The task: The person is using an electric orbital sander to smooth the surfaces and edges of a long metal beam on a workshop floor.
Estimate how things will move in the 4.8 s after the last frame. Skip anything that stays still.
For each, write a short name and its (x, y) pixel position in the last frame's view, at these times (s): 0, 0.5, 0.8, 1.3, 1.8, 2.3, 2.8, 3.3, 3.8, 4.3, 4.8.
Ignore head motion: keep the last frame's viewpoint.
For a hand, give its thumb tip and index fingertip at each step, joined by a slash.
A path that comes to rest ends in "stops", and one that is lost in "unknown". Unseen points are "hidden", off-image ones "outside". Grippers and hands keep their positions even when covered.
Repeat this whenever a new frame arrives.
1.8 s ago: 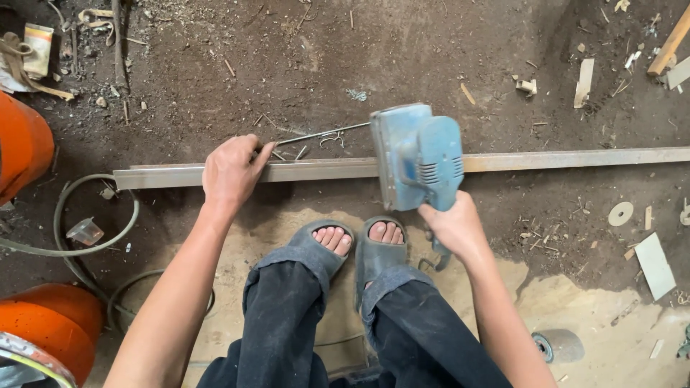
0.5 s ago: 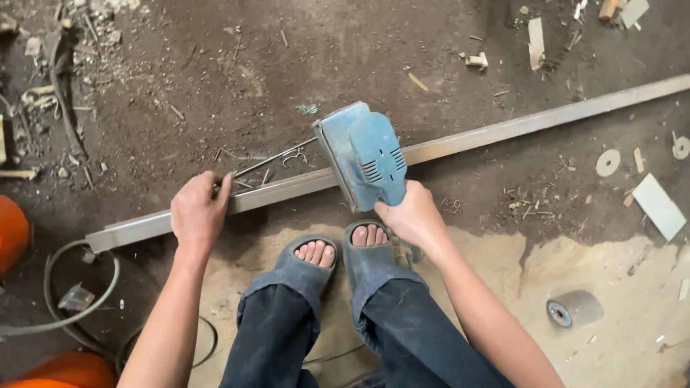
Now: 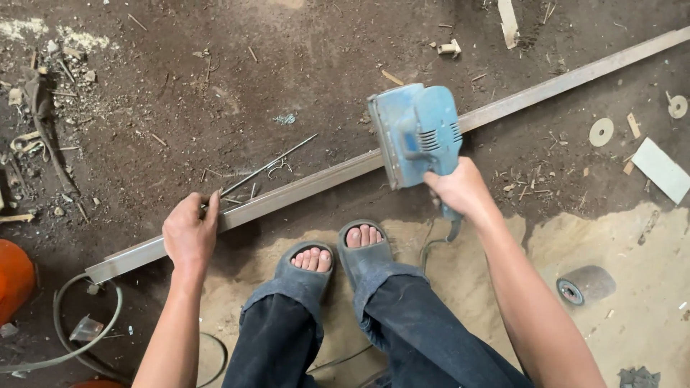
blue electric orbital sander: (416, 136) (408, 133) (355, 145) (383, 132) (442, 118) (458, 114) (366, 135) (376, 136) (430, 122) (453, 112) (467, 108)
left hand: (215, 195)/(207, 205) (214, 194)/(206, 205) (213, 195)/(206, 205) (211, 197)/(205, 206) (211, 197)/(206, 207) (210, 196)/(206, 207) (210, 195)/(204, 207) (210, 195)/(204, 207) (205, 197)/(201, 208) stops
right hand: (428, 180)/(430, 191) (415, 178)/(418, 186) (367, 190)/(376, 194) (390, 177)/(400, 185) (447, 160)/(448, 167) (459, 150)/(458, 157) (370, 184)/(371, 190) (386, 181)/(390, 190) (430, 162)/(433, 170) (454, 152)/(453, 157) (470, 148)/(472, 154)

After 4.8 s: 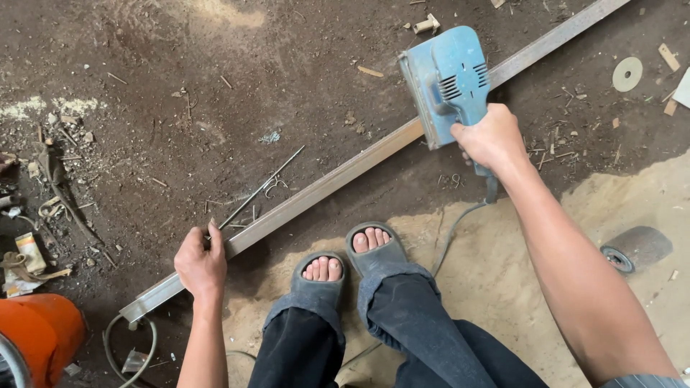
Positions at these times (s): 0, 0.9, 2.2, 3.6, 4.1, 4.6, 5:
blue electric orbital sander: (447, 88) (424, 106) (348, 156) (347, 183) (348, 169) (349, 206) (361, 186)
left hand: (210, 228)/(210, 238) (210, 227)/(210, 236) (221, 243)/(212, 243) (274, 292)/(272, 274) (291, 285)/(286, 267) (361, 268)/(349, 247) (378, 231)/(355, 219)
right hand: (458, 131)/(463, 137) (443, 150)/(446, 152) (371, 197)/(380, 186) (367, 217)/(398, 193) (357, 202)/(388, 180) (349, 254)/(371, 237) (367, 252)/(377, 245)

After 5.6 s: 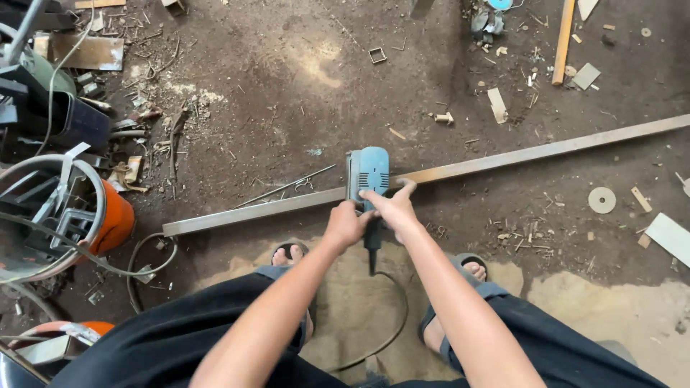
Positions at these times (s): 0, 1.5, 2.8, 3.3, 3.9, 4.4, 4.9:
blue electric orbital sander: (369, 179) (365, 179) (340, 180) (351, 180) (344, 179) (342, 178) (337, 177)
left hand: (374, 211)/(364, 210) (327, 215)/(302, 189) (313, 199)/(307, 199) stops
right hand: (361, 194)/(397, 183) (355, 188)/(369, 181) (334, 191)/(349, 179) (344, 192)/(368, 169) (338, 190)/(354, 177) (335, 186)/(349, 177) (330, 187)/(345, 177)

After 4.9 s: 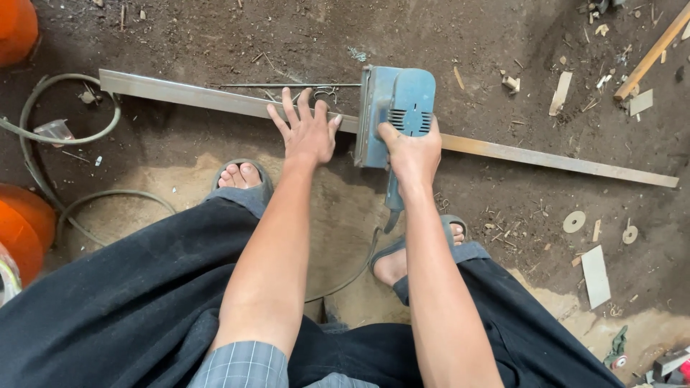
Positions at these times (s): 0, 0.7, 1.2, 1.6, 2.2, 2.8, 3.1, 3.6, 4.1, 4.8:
blue electric orbital sander: (398, 117) (390, 116) (409, 125) (400, 117) (396, 113) (398, 105) (393, 108) (394, 101) (381, 104) (383, 102)
left hand: (337, 118)/(325, 114) (337, 118)/(324, 115) (358, 121)/(326, 114) (371, 136)/(327, 115) (375, 143)/(329, 113) (370, 133)/(329, 116) (371, 139)/(330, 117) (366, 128)/(332, 117) stops
right hand: (385, 128)/(405, 121) (376, 131)/(399, 119) (395, 152)/(406, 141) (384, 143)/(392, 133) (382, 139)/(389, 132) (381, 130)/(389, 120) (380, 137)/(389, 123) (376, 123)/(387, 110) (374, 131)/(384, 115) (377, 130)/(386, 112)

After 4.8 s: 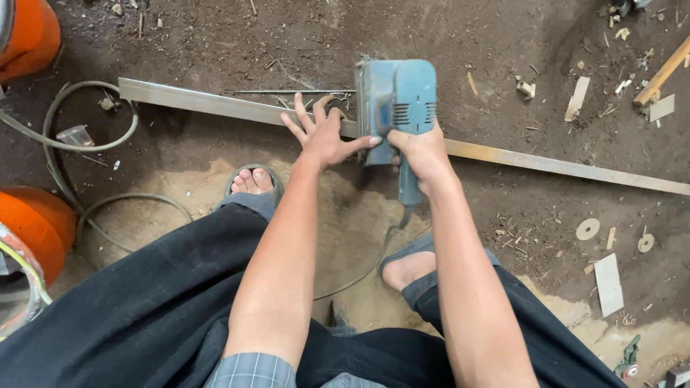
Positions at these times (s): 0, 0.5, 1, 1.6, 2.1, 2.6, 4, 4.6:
blue electric orbital sander: (397, 112) (415, 117) (462, 132) (437, 127) (456, 132) (446, 128) (484, 136) (433, 121)
left hand: (378, 142)/(344, 125) (385, 142)/(343, 125) (375, 164)/(343, 125) (374, 158)/(344, 123) (361, 139)/(340, 124) (354, 131)/(338, 124) (345, 129)/(335, 124) (343, 126)/(330, 121)
right hand: (390, 140)/(399, 122) (399, 139)/(408, 129) (446, 151)/(449, 146) (424, 148)/(431, 136) (441, 153)/(445, 148) (432, 146)/(442, 136) (466, 152)/(475, 144) (424, 143)/(442, 126)

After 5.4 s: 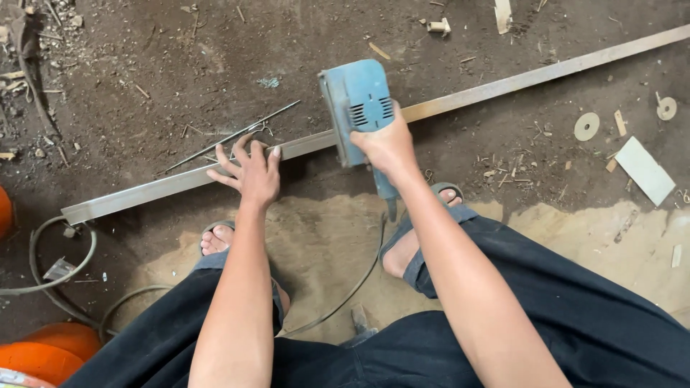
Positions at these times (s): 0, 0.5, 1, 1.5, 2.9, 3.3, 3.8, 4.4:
blue electric orbital sander: (359, 111) (404, 97) (374, 113) (409, 97) (362, 104) (404, 93) (374, 104) (419, 93)
right hand: (357, 137)/(374, 108) (398, 121)/(410, 101) (373, 136)/(386, 112) (402, 119)/(413, 103) (363, 129)/(376, 101) (398, 116)/(410, 100) (372, 129)/(386, 105) (410, 113)/(423, 98)

